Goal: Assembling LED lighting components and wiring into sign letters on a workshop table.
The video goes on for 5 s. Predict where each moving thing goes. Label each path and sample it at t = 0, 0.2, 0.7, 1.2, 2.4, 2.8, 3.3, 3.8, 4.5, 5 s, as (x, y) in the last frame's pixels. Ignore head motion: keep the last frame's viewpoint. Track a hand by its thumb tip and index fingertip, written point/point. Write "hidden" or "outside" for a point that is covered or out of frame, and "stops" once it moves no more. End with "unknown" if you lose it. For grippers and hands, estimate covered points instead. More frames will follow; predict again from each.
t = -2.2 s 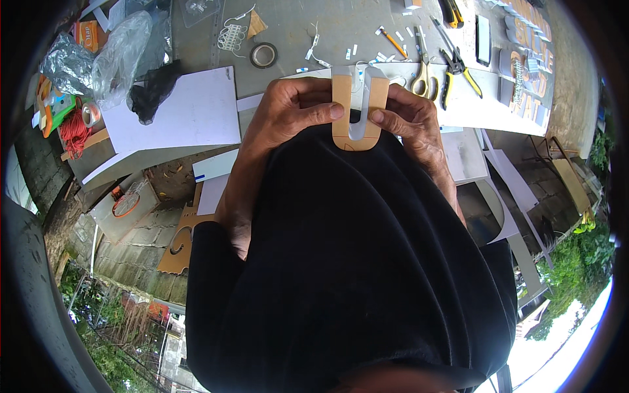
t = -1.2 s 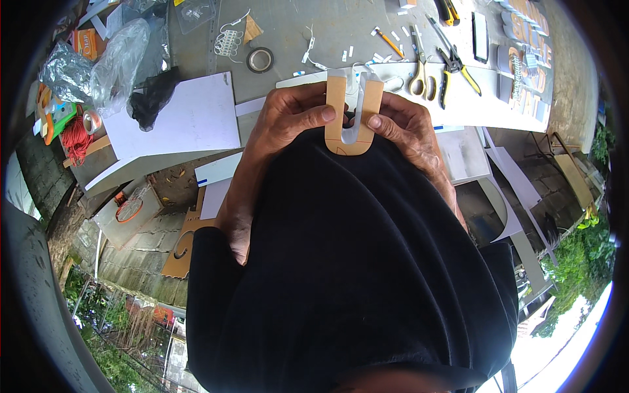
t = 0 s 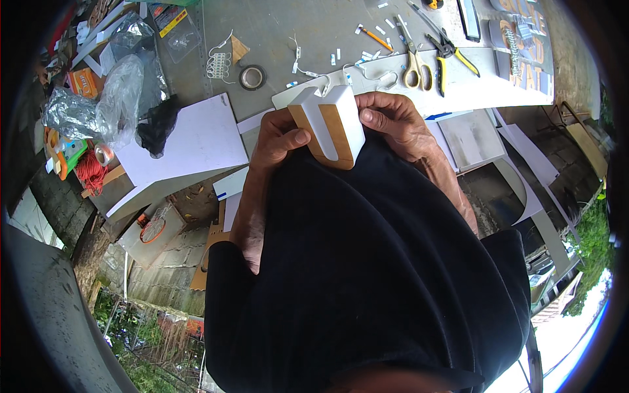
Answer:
U-shaped letter shell with brown face and white sides: (328, 126) (328, 128) (341, 120) (352, 115) (375, 92) (371, 104) (338, 111) (325, 127) (319, 126) (323, 132)
flat white U-shaped backing plate: hidden hidden hidden hidden hidden hidden hidden (335, 106) (324, 109) (362, 92)
left hand: (305, 135)/(317, 116) (305, 137)/(317, 115) (321, 122)/(328, 99) (313, 118)/(325, 102) (333, 84)/(336, 57) (332, 93)/(334, 62) (345, 139)/(328, 88) (330, 157)/(302, 81) (302, 120)/(301, 85) (299, 124)/(304, 89)
right hand: (360, 115)/(347, 105) (360, 119)/(347, 107) (360, 126)/(354, 103) (369, 123)/(359, 102) (403, 90)/(367, 93) (404, 93)/(372, 88) (360, 133)/(368, 92) (358, 140)/(359, 103) (346, 148)/(342, 115) (384, 95)/(375, 84)

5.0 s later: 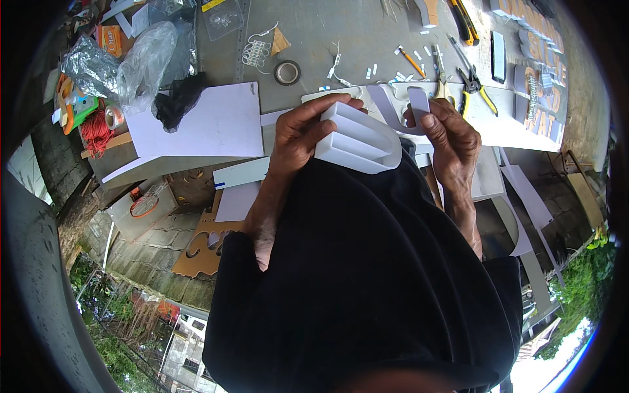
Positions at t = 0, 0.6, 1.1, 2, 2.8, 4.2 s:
U-shaped letter shell with brown face and white sides: (357, 140) (362, 152) (361, 152) (367, 154) (374, 154) (368, 151)
flat white U-shaped backing plate: (401, 110) (380, 133) (385, 132) (430, 115) (427, 123) (378, 137)
left hand: (336, 127)/(346, 95) (338, 135)/(351, 91) (345, 131)/(357, 90) (346, 135)/(371, 101) (356, 132)/(384, 103) (359, 130)/(374, 108)
right hand: (421, 117)/(414, 105) (387, 121)/(389, 111) (392, 131)/(399, 106) (436, 108)/(449, 97) (434, 117)/(446, 105) (383, 132)/(389, 119)

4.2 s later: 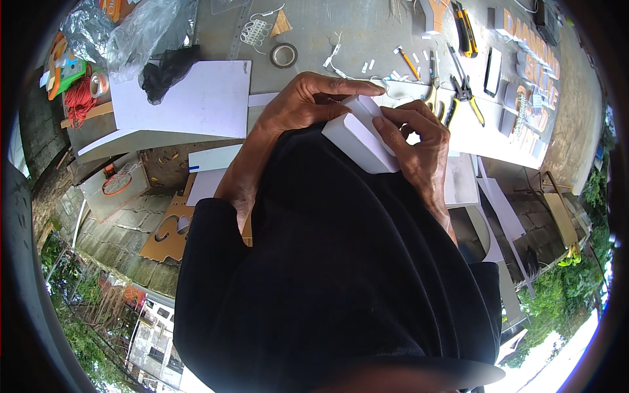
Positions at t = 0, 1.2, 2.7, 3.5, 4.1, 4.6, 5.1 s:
U-shaped letter shell with brown face and white sides: (360, 140) (358, 138) (376, 96) (385, 78) (375, 65) (368, 74) (367, 88)
left hand: (353, 118)/(372, 98) (345, 106)/(371, 99) (358, 83)/(365, 58) (367, 67)/(357, 49) (374, 88)/(372, 77) (369, 85)/(367, 64) (362, 105)/(365, 77)
right hand: (378, 123)/(384, 112) (381, 154)/(386, 134) (410, 107)/(393, 99) (405, 98)/(398, 86) (391, 94)/(402, 68) (391, 99)/(392, 77) (402, 74)/(394, 77)

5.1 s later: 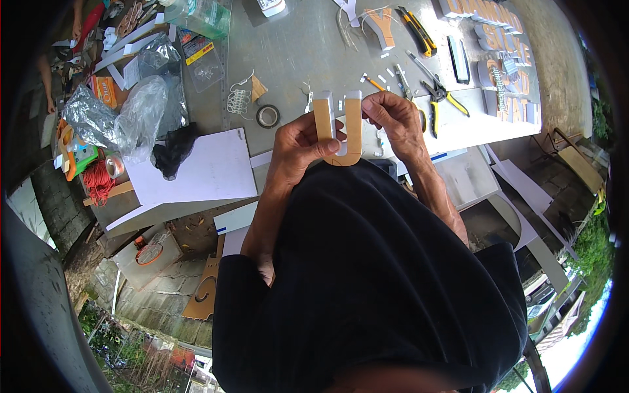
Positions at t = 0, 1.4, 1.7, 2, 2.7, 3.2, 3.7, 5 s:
U-shaped letter shell with brown face and white sides: (338, 128) (340, 135) (338, 133) (338, 135) (341, 138) (335, 136) (338, 137) (344, 116)
left hand: (338, 145)/(335, 118) (337, 148)/(337, 122) (335, 148)/(336, 122) (335, 148)/(336, 123) (335, 150)/(338, 124) (330, 147)/(332, 124) (332, 150)/(335, 124) (330, 120)/(332, 109)
right hand: (364, 104)/(360, 108) (371, 119)/(369, 117) (369, 116)/(366, 116) (368, 118)/(364, 117) (375, 118)/(373, 119) (379, 107)/(371, 110) (371, 119)/(365, 125) (363, 108)/(355, 110)

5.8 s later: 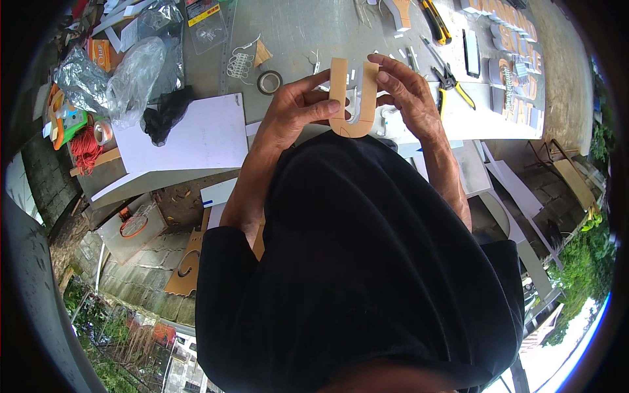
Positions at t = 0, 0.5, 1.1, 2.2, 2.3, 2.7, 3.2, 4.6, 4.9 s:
U-shaped letter shell with brown face and white sides: (353, 98) (353, 137) (353, 137) (349, 130) (349, 132) (350, 138) (348, 97) (359, 107) (357, 110)
left hand: (336, 103)/(338, 75) (344, 157)/(329, 89) (346, 158)/(336, 93) (337, 134)/(332, 91) (336, 133)/(333, 93) (336, 132)/(333, 96) (330, 73)/(334, 78) (343, 139)/(337, 69) (340, 131)/(337, 68)
right hand: (381, 73)/(374, 62) (375, 121)/(370, 93) (373, 121)/(366, 97) (368, 120)/(365, 90) (368, 122)/(365, 92) (366, 123)/(363, 97) (363, 67)/(354, 74) (378, 134)/(393, 70) (375, 124)/(379, 79)

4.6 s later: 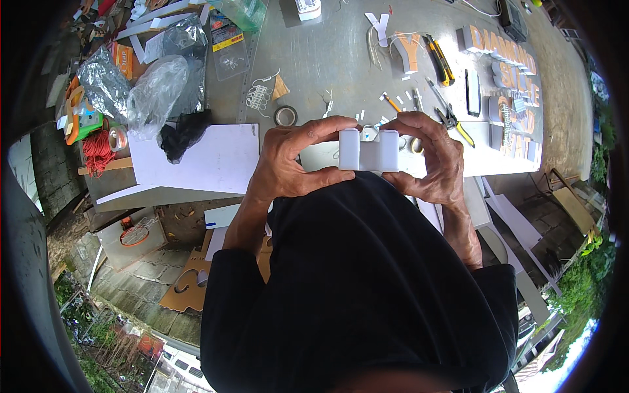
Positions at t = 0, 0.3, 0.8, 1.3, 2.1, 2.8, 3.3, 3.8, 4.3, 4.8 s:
U-shaped letter shell with brown face and white sides: (369, 151) (365, 154) (354, 113) (355, 90) (383, 88) (362, 75) stops
flat white U-shaped backing plate: hidden hidden hidden hidden (340, 92) (359, 161) (368, 167) (366, 165) (349, 156) (349, 160)
white wired LED module string: (328, 108) (328, 108) (328, 108) (328, 108) (328, 108) (328, 108) (346, 147) (340, 144) (328, 125) (355, 135)
left hand: (352, 178)/(351, 115) (350, 170)/(350, 113) (346, 104)/(338, 83) (343, 84)/(337, 71) (332, 88)/(333, 75) (346, 150)/(349, 136) (332, 126)/(326, 119) (319, 103)/(311, 99) (310, 66)/(305, 61) (339, 81)/(334, 77)
right hand: (383, 174)/(399, 118) (380, 165)/(386, 125) (359, 105)/(366, 93) (360, 92)/(368, 93) (388, 87)/(395, 92) (372, 127)/(378, 129) (371, 164)/(371, 165) (361, 163)/(364, 163) (350, 150)/(352, 146) (361, 128)/(366, 125)

